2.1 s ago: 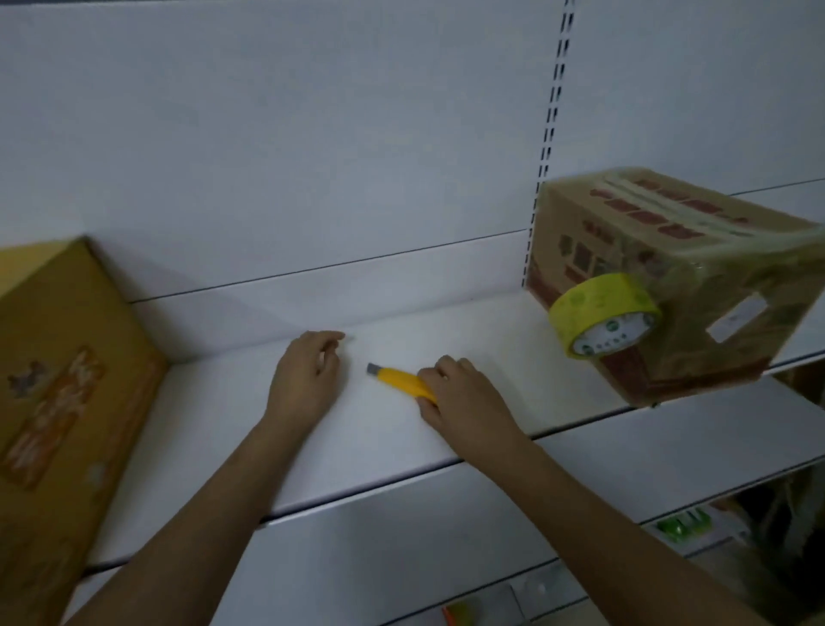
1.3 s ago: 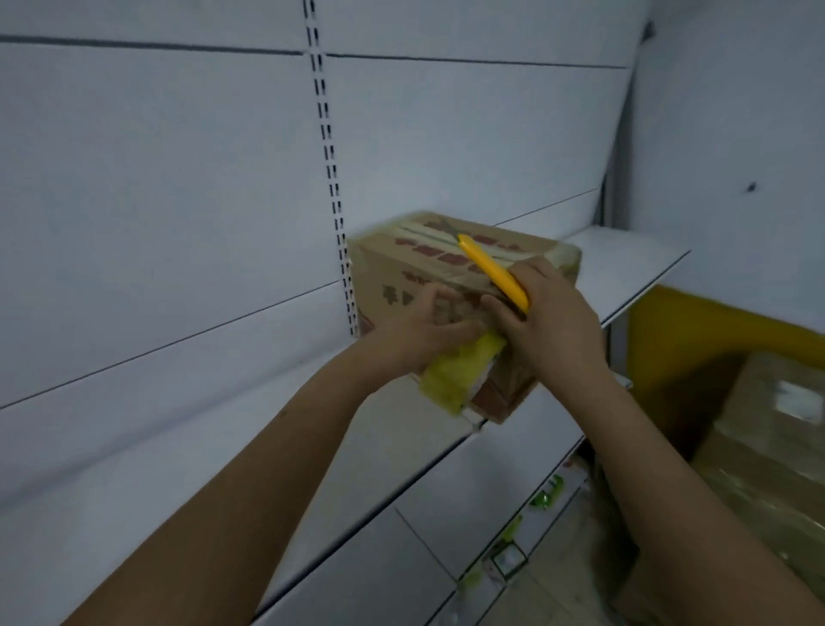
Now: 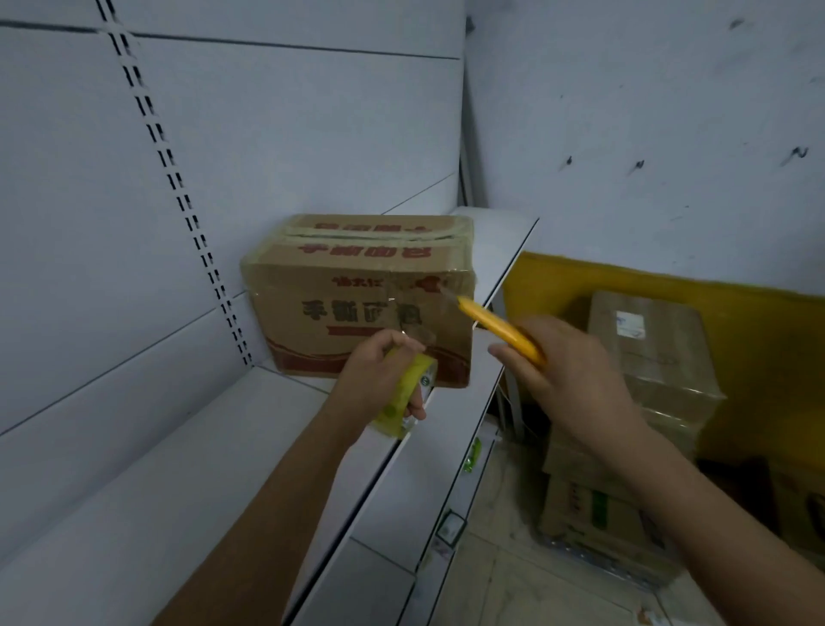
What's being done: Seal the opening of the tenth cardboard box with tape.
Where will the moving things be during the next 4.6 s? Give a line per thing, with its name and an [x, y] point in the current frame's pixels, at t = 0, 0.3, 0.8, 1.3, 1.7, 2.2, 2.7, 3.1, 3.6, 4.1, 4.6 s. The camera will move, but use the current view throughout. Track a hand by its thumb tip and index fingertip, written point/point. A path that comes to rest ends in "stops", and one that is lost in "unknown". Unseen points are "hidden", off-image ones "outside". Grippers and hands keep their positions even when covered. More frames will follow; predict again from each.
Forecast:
brown cardboard box with red print: [363, 297] [365, 294] [387, 291] [422, 300] [394, 294] [391, 296] [391, 296] [391, 296] [391, 296] [412, 279] [418, 276]
yellowish roll of packing tape: [406, 394] [393, 388] [333, 379] [244, 324] [267, 294] [262, 299] [311, 292] [270, 285] [289, 294] [315, 307] [363, 314]
yellow utility knife: [500, 329] [488, 234] [498, 235] [491, 211] [458, 203] [429, 146] [395, 186] [532, 202] [490, 238] [507, 226] [519, 216]
left hand: [415, 348]/[419, 357] [394, 340]/[399, 352] [326, 326]/[336, 336] [226, 270]/[235, 277] [249, 238]/[255, 252] [264, 245]/[266, 260] [373, 284]/[380, 222] [324, 298]/[322, 243] [331, 290]/[339, 245] [369, 288]/[370, 245] [409, 265]/[406, 240]
right hand: [490, 344]/[499, 338] [448, 260]/[468, 267] [472, 268]/[476, 235] [480, 239]/[489, 220] [449, 232]/[448, 239] [412, 185]/[403, 181] [359, 233]/[380, 250] [490, 231]/[500, 247] [468, 250]/[472, 270] [473, 236]/[482, 255] [505, 232]/[499, 245]

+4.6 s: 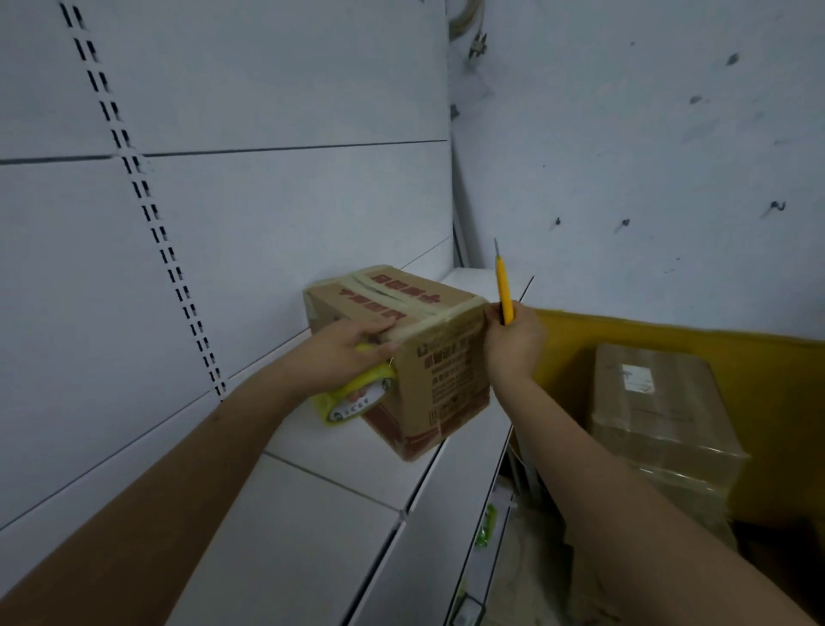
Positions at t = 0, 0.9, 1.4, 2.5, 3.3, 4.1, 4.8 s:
brown cardboard box with red print: [406, 355] [400, 344] [401, 340] [401, 340] [412, 339] [424, 346] [424, 346]
yellowish roll of packing tape: [356, 391] [395, 408] [386, 414] [365, 420] [381, 405] [282, 565] outside
yellow utility knife: [504, 289] [447, 286] [428, 345] [419, 336] [498, 281] [250, 426] outside
left hand: [397, 344]/[395, 317] [408, 352]/[410, 350] [396, 370]/[407, 378] [364, 379]/[376, 387] [382, 364]/[384, 366] [273, 486]/[283, 501] outside
right hand: [492, 304]/[487, 317] [431, 310]/[440, 315] [426, 350]/[451, 344] [427, 362]/[432, 350] [483, 293]/[480, 309] [261, 459]/[263, 473] outside

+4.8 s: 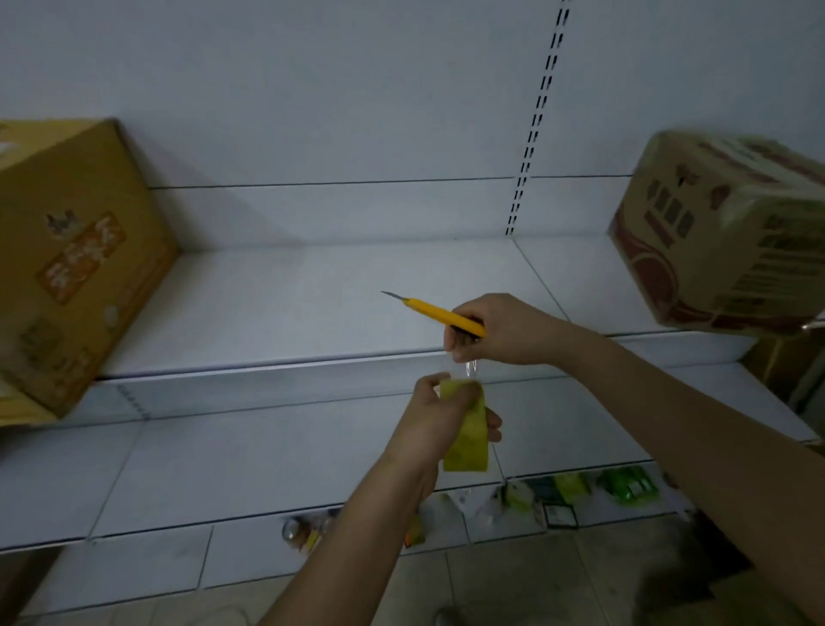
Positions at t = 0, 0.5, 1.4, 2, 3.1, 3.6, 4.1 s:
brown cardboard box with red print: [728, 232] [728, 232] [728, 232] [747, 241] [430, 162] [181, 283] [145, 260]
yellowish roll of packing tape: [464, 425] [467, 401] [461, 387] [466, 373] [466, 373] [466, 373] hidden
yellow utility knife: [443, 316] [440, 316] [491, 300] [508, 305] stops
left hand: [477, 383]/[459, 376] [474, 364]/[445, 363] [439, 334]/[424, 389] [765, 201]/[750, 169] [359, 127]/[334, 140] [83, 295]/[28, 194] [25, 281]/outside
right hand: [453, 358]/[447, 351] [449, 337]/[444, 337] [484, 294]/[496, 304] outside [519, 112]/[539, 54] [170, 310]/[206, 206] [144, 279]/[201, 160]

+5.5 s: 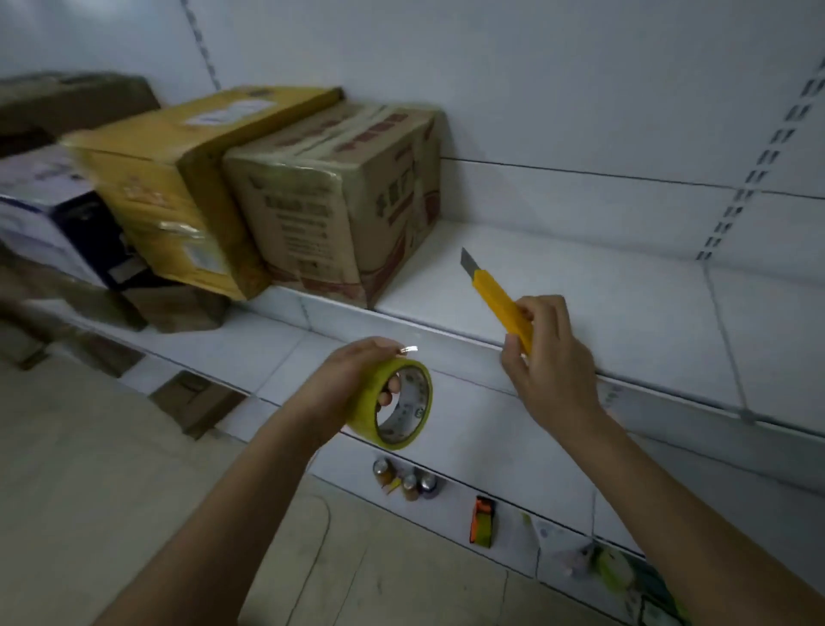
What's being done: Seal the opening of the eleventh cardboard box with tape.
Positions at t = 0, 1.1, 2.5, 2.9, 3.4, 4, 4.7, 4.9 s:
yellowish roll of packing tape: [393, 403] [16, 407] outside [82, 348] [132, 358] [127, 340] [96, 306] [91, 301]
yellow utility knife: [503, 307] [116, 341] [90, 332] [171, 341] [232, 344] [207, 340] [172, 335] [172, 335]
small plain brown cardboard box: [178, 307] [178, 307] [178, 307] [178, 307] [178, 307] [168, 299] [133, 318] [136, 316]
left hand: [398, 349]/[408, 360] [13, 377]/[27, 376] outside [89, 329]/[94, 332] [136, 341]/[144, 343] [134, 322]/[133, 325] [109, 304]/[104, 295] [112, 305]/[100, 289]
right hand: [509, 331]/[516, 310] [127, 350]/[141, 344] [82, 340]/[96, 342] [168, 351]/[177, 340] [232, 354]/[239, 344] [172, 299]/[178, 282] [142, 329]/[145, 327] [136, 301]/[160, 285]

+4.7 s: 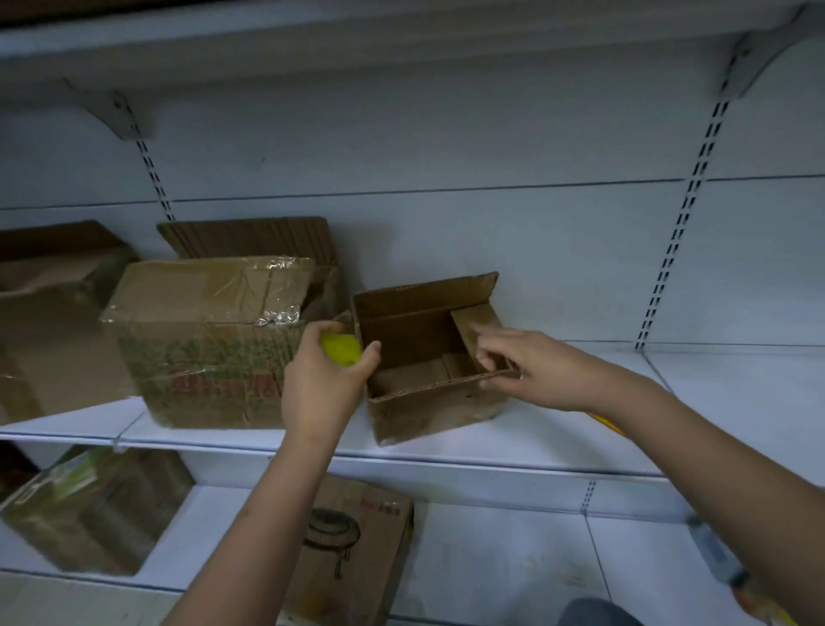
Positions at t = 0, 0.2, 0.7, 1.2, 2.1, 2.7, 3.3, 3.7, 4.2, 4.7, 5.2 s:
yellowish roll of packing tape: [339, 351] [328, 340] [382, 332] [355, 326] [370, 262] [429, 325] [453, 311] [445, 313] [444, 315] [464, 310] [486, 301]
small plain brown cardboard box: [432, 365] [440, 359] [438, 369] [439, 374] [437, 373] [439, 378] [443, 381] [452, 376] [454, 379] [466, 382] [488, 380]
left hand: [376, 339]/[340, 325] [375, 344]/[340, 307] [413, 337]/[408, 315] [400, 351]/[351, 295] [383, 225]/[377, 218] [471, 289]/[467, 308] [447, 331]/[438, 291] [420, 306]/[422, 294] [423, 307]/[423, 296] [438, 309]/[436, 319] [473, 290]/[464, 288]
right hand: [476, 384]/[494, 374] [465, 310]/[461, 283] [448, 292]/[443, 278] [444, 292]/[456, 323] [452, 319]/[449, 303] [477, 260]/[479, 281] [493, 309]/[500, 310] [534, 311]/[541, 317] [511, 342]/[517, 347] [535, 317]/[526, 320] [530, 326]/[524, 312]

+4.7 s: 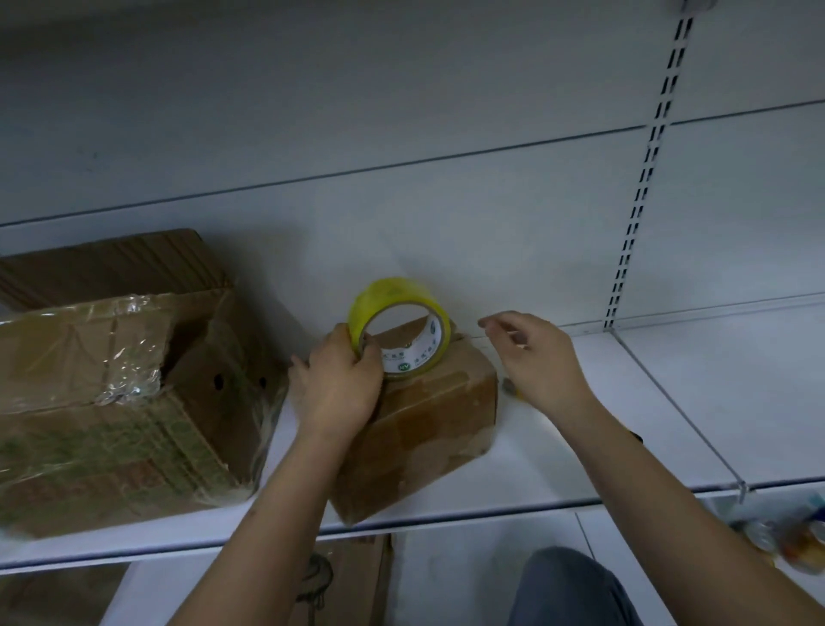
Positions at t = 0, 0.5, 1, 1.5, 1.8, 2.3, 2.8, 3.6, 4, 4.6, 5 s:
yellowish roll of packing tape: [400, 328] [422, 317] [277, 443] [320, 450] [351, 471] [429, 466] [468, 455] [472, 478] [471, 485] [476, 477] [474, 474]
yellow utility knife: [514, 390] [514, 390] [514, 390] [514, 390] [514, 390] [514, 390] [553, 413] [400, 350] [395, 359] [503, 443] [594, 438]
small plain brown cardboard box: [412, 423] [439, 416] [418, 402] [418, 392] [403, 383] [420, 372] [445, 369] [438, 374] [442, 377] [449, 374] [449, 374]
left hand: [364, 332]/[366, 343] [403, 305]/[392, 303] [263, 416]/[318, 365] [310, 437]/[325, 383] [340, 431]/[345, 417] [435, 405]/[428, 412] [469, 397]/[453, 400] [472, 419]/[488, 439] [469, 421]/[487, 448] [469, 426]/[478, 428] [467, 423]/[470, 421]
right hand: [489, 324]/[478, 327] [483, 341]/[475, 317] [485, 333]/[465, 317] [335, 421]/[378, 354] [395, 412]/[372, 360] [410, 385]/[401, 350] [573, 428]/[579, 403] [431, 350]/[435, 325] [426, 348]/[421, 315] [508, 418]/[479, 399] [605, 422]/[566, 395]

